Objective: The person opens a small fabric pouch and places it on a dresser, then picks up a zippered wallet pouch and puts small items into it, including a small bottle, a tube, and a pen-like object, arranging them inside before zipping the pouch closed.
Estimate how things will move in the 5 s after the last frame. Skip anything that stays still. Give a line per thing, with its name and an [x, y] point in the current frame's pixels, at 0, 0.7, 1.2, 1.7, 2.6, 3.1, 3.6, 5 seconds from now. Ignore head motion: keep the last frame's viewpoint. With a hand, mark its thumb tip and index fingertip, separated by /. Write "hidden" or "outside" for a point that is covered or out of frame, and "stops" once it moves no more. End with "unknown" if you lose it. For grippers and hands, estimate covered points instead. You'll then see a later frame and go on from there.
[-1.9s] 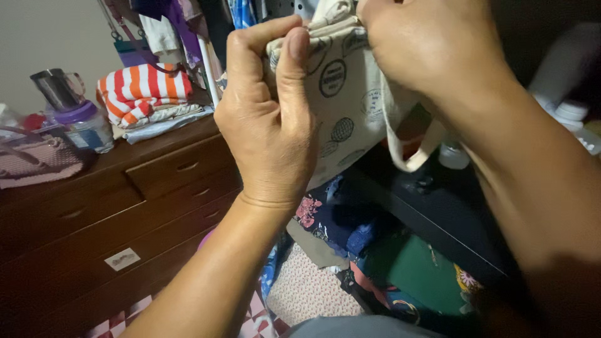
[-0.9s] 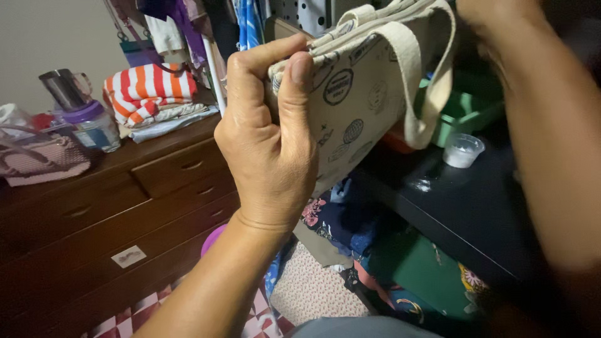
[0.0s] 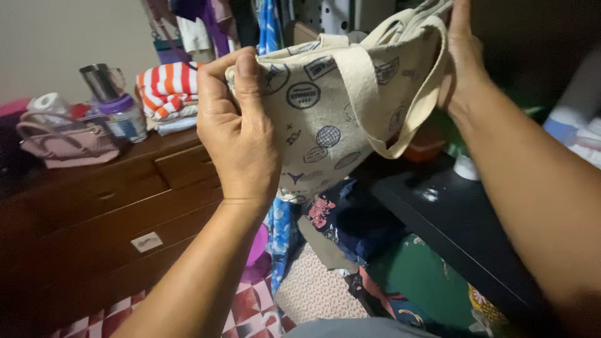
cream stamp-print tote bag: [338, 108] [211, 142] [150, 192] [95, 261] [45, 237] [41, 205] [31, 195] [54, 171]
small pink woven handbag: [73, 144] [73, 144] [73, 144] [73, 144] [73, 144] [73, 144] outside [8, 127]
left hand: [249, 63]/[255, 63] [13, 110]/[42, 114] [65, 238]/[52, 203] outside [2, 225]/[10, 223] [8, 192]/[14, 186] [20, 183]/[29, 178] [44, 154]/[55, 148]
right hand: outside/[425, 27] [308, 14]/[305, 36] [199, 45]/[209, 85] [120, 132]/[127, 159] [43, 125]/[53, 151] [72, 124]/[74, 140] [69, 157]/[76, 128] [61, 143]/[65, 144]

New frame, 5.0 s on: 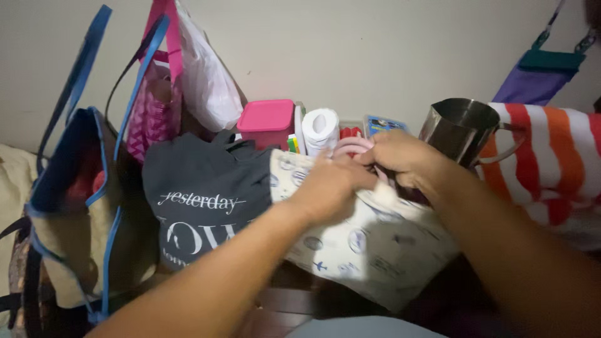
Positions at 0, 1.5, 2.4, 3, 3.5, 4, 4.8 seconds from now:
cream stamp-print tote bag: [362, 235] [342, 222] [338, 210] [349, 215] [351, 212] [345, 216] [326, 245]
small pink woven handbag: [362, 164] [344, 143] [351, 144] stops
left hand: [351, 192]/[373, 190] [284, 201]/[311, 221] [321, 207]/[281, 188] [369, 221]/[324, 164] [368, 218]/[326, 162] [345, 209]/[315, 176] [287, 192]/[286, 169]
right hand: [357, 158]/[356, 157] [318, 183]/[325, 163] [322, 175]/[324, 137] [338, 189]/[333, 144] [337, 192]/[335, 144] [335, 192]/[338, 158] [334, 223]/[337, 199]

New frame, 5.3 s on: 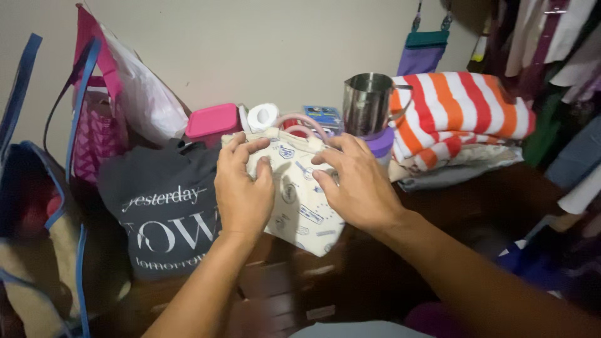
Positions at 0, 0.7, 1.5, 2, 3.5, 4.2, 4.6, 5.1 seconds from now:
cream stamp-print tote bag: [296, 192] [315, 199] stops
left hand: [265, 159]/[264, 143] [360, 263]/[367, 238] outside outside outside unknown
right hand: [317, 176]/[317, 163] [473, 299]/[468, 278] outside outside unknown

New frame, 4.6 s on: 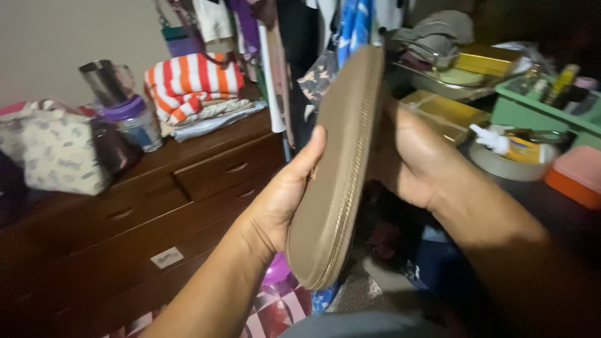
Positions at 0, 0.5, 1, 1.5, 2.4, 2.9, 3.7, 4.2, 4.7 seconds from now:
taupe zippered wallet: [338, 169] [330, 206] [331, 217] [318, 202] [291, 177] [263, 170] [242, 139] [291, 133] [292, 153]
left hand: [317, 128]/[361, 158] [307, 153]/[352, 180] [307, 167]/[348, 190] [289, 160]/[330, 178] [257, 148]/[304, 161] [228, 161]/[268, 158] [200, 150]/[234, 132] [235, 117]/[282, 114] [295, 100]/[279, 102]
right hand: [381, 88]/[350, 102] [347, 101]/[341, 115] [352, 96]/[353, 109] [357, 82]/[354, 93] [324, 112]/[325, 121] [302, 145]/[312, 154] [281, 202]/[283, 205] [333, 90]/[294, 95] [286, 165]/[300, 111]

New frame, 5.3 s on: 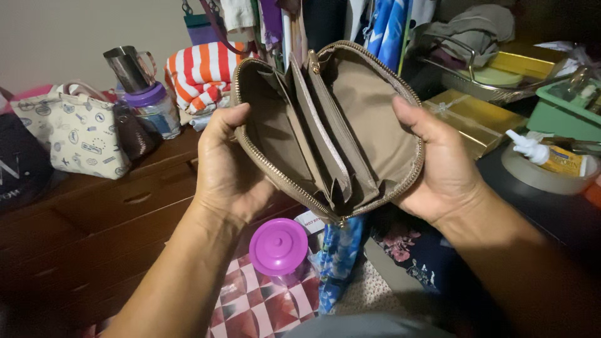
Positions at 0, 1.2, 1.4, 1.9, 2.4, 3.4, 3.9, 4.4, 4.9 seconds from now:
taupe zippered wallet: [324, 136] [397, 171] [381, 163] [371, 170] [376, 172] [384, 178] stops
gold gift box lid: [474, 117] [474, 117] [474, 117] [446, 107] [453, 109] [488, 78] [485, 79] [490, 74] [478, 80]
left hand: [241, 105]/[280, 103] [395, 181]/[380, 142] [385, 167]/[380, 142] [377, 174]/[368, 148] [383, 171]/[374, 153] [390, 172]/[379, 159] [390, 173]/[382, 161] [383, 172]/[397, 180] [383, 174]/[398, 187]
right hand: [397, 99]/[356, 93] [446, 129]/[403, 124] [447, 108]/[417, 119] [429, 135]/[455, 96] [440, 131]/[457, 86] [490, 71]/[483, 81] [486, 71]/[485, 80] [494, 58]/[489, 69] [479, 73]/[483, 83]

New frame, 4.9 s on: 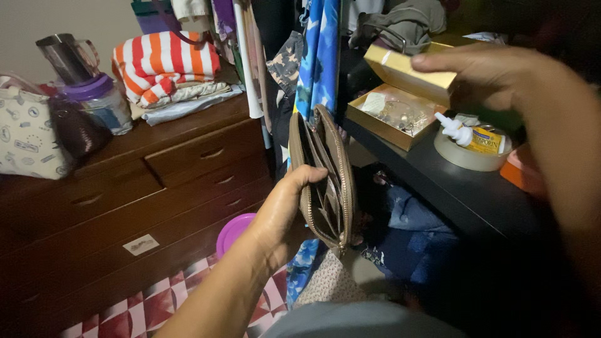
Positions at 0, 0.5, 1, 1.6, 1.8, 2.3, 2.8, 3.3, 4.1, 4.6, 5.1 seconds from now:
taupe zippered wallet: [323, 177] [320, 177] [323, 177] [302, 180] [296, 181] [286, 185] [289, 184] [300, 182] [303, 185] stops
gold gift box lid: [409, 75] [382, 107] [372, 107] [378, 109] stops
small black case: [354, 71] [354, 71] [354, 71] [354, 71] [343, 77] [348, 74] [343, 57] [398, 28] [401, 48] [393, 62] [467, 21]
left hand: [320, 170]/[340, 180] [318, 171]/[339, 182] [319, 170]/[339, 182] [298, 172]/[318, 184] [290, 174]/[308, 179] [280, 176]/[290, 172] [283, 178]/[303, 184] [295, 174]/[318, 187] [302, 180]/[305, 163] [301, 183]/[303, 166] [300, 179]/[301, 170]
right hand: [413, 68]/[422, 77] [379, 128]/[397, 92] [374, 144]/[378, 102] [355, 98]/[364, 66] [342, 103]/[345, 58] [344, 103]/[351, 77] [352, 76]/[349, 36] [423, 23]/[411, 6] [429, 28]/[418, 26] [390, 86]/[415, 36] [451, 45]/outside

